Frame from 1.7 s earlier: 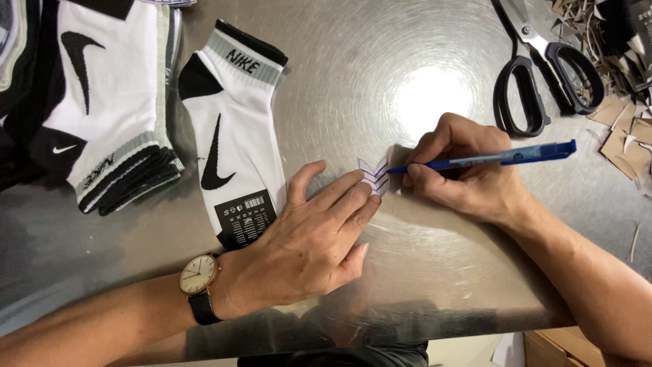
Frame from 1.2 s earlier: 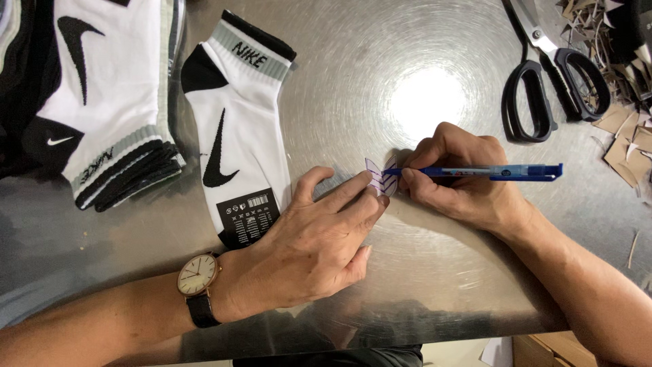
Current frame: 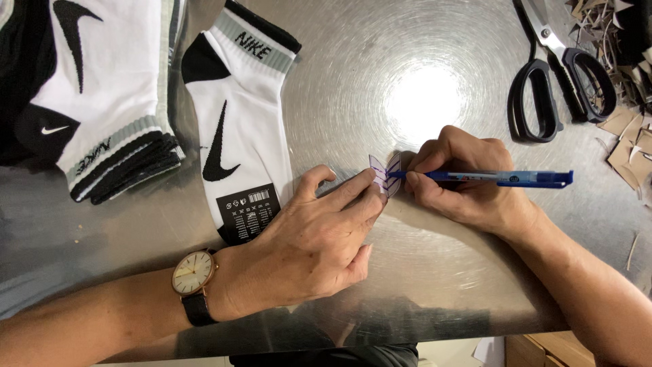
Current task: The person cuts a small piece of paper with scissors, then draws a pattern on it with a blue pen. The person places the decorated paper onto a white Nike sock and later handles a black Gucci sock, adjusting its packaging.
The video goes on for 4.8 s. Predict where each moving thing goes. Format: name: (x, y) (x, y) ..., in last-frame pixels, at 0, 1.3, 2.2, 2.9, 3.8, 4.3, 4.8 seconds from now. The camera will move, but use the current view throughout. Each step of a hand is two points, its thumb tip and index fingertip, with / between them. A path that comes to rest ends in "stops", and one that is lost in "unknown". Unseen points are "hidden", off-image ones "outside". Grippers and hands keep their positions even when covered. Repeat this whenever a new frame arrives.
left hand: (368, 247)/(373, 215) (370, 249)/(377, 207) (365, 246)/(373, 209) (362, 243)/(375, 204) (361, 238)/(369, 213) stops
right hand: (412, 181)/(430, 176) (412, 186)/(427, 180) (411, 187)/(427, 180) (411, 195)/(428, 188) stops

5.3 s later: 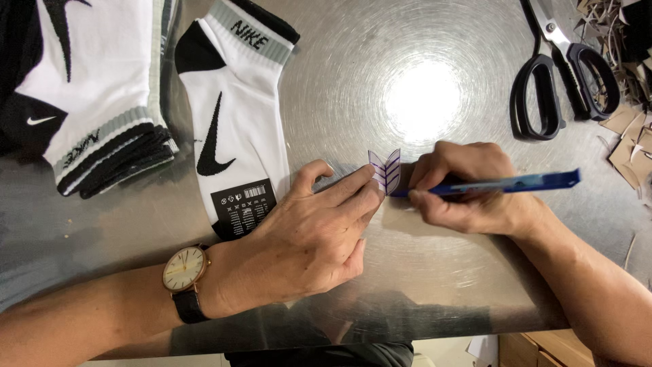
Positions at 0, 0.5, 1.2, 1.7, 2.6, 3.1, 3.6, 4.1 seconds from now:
blue pen: (486, 187) (491, 179) (484, 182) (486, 185) (487, 183) (492, 180) (495, 166) (492, 167)
left hand: (360, 234)/(372, 206) (364, 244)/(382, 196) (366, 238)/(385, 200) (367, 236)/(384, 203) (365, 236)/(382, 202) (365, 237)/(382, 200) (365, 236)/(387, 200) (365, 238)/(388, 200)
right hand: (417, 194)/(435, 192) (414, 175)/(436, 171) (409, 173)/(434, 166) (414, 173)/(435, 165) (414, 167)/(436, 161) (420, 157)/(446, 154) stops

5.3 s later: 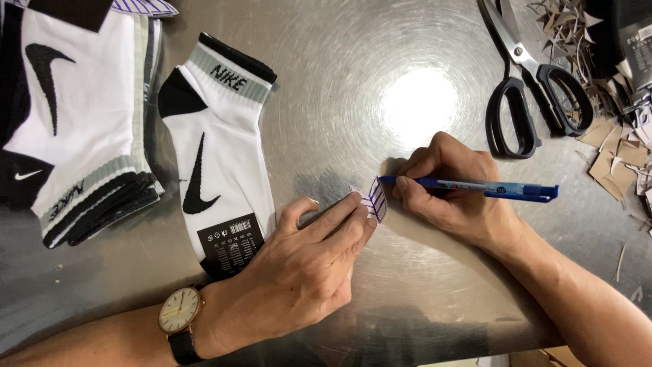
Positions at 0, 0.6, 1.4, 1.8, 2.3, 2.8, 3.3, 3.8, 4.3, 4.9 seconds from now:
blue pen: (469, 187) (468, 183) (471, 184) (470, 185) (469, 186) (477, 189) (466, 189) (470, 189) (469, 197) (467, 200)
right hand: (401, 183)/(421, 180) (401, 185)/(420, 182) (402, 186)/(420, 186) (403, 189)/(420, 190) (403, 191)/(419, 193) (406, 196)/(426, 197) (400, 193)/(416, 190) (401, 198)/(419, 197) (399, 201)/(418, 199) (398, 209)/(418, 207)

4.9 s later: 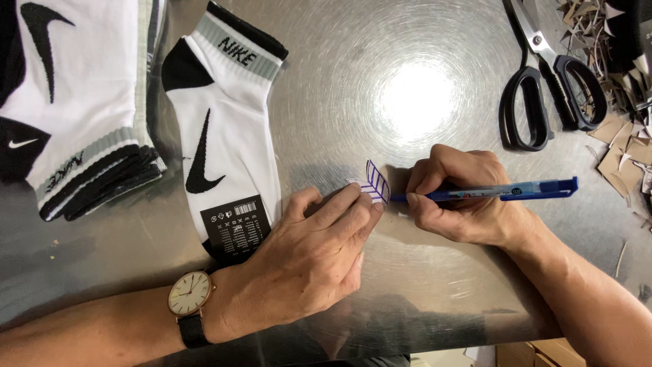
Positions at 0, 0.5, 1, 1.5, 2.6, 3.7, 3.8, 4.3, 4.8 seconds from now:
blue pen: (483, 193) (481, 197) (483, 192) (483, 190) (500, 189) (487, 189) stops
small patterned paper cutout: (374, 185) (372, 185) (371, 184) (371, 184) (378, 187) (390, 197) stops
left hand: (359, 251)/(374, 209) (362, 252)/(375, 210) (361, 253)/(373, 211) (361, 252)/(374, 210) (361, 250)/(374, 210) (368, 267)/(377, 219) stops
right hand: (410, 200)/(431, 199) (408, 202)/(428, 199) (409, 196)/(428, 192) (409, 192)/(428, 188) (420, 199)/(439, 199) (413, 192)/(433, 186) (412, 194)/(433, 188) (412, 192)/(433, 187) (414, 186)/(434, 184)

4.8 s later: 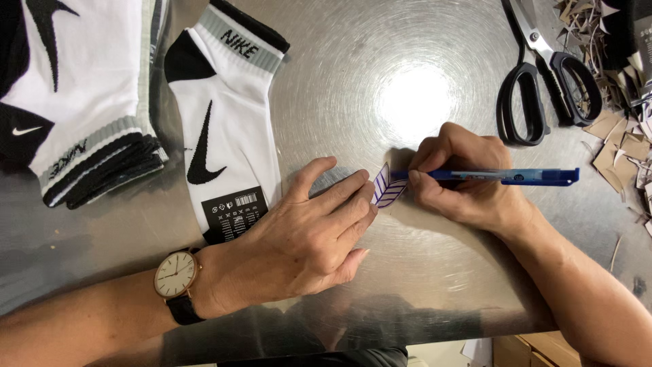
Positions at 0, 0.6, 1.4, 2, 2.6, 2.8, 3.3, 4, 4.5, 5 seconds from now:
blue pen: (485, 176) (480, 175) (484, 175) (473, 170) (471, 177) (466, 180) (468, 184) (464, 187) (466, 188) (467, 194)
right hand: (411, 178)/(431, 176) (412, 172)/(433, 170) (414, 166)/(435, 165) (405, 161)/(424, 161) (401, 167)/(422, 167) (401, 170)/(420, 167) (399, 172)/(420, 171) (396, 182)/(415, 176) (399, 182)/(420, 178) (397, 195)/(415, 188)

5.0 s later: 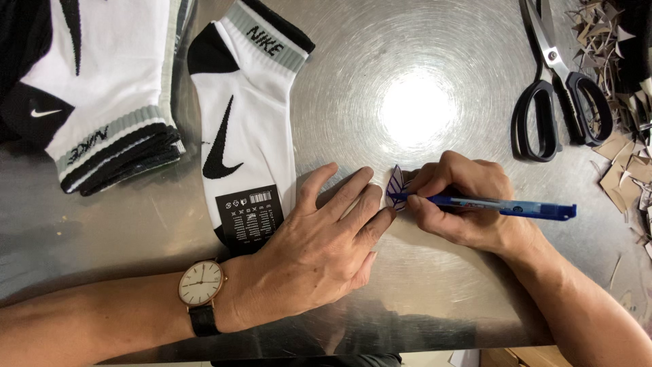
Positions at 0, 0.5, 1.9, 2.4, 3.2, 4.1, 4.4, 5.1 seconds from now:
blue pen: (483, 205) (483, 204) (488, 203) (518, 188) (496, 191) (484, 191) (482, 193) (467, 157)
small patterned paper cutout: (397, 190) (398, 189) (409, 193) (410, 194) (402, 191) (399, 189) (397, 189) (413, 203)
left hand: (374, 255)/(386, 215) (373, 254)/(384, 214) (363, 254)/(390, 206) (361, 255)/(398, 210) (360, 252)/(389, 219) (361, 243)/(386, 216) (359, 244)/(387, 216) (366, 258)/(409, 222)
right hand: (412, 201)/(431, 195) (412, 204)/(430, 199) (417, 213)/(436, 207) (438, 186)/(452, 191) (423, 183)/(442, 182) (415, 177)/(435, 175) (415, 177)/(438, 174) (442, 194)/(439, 175)

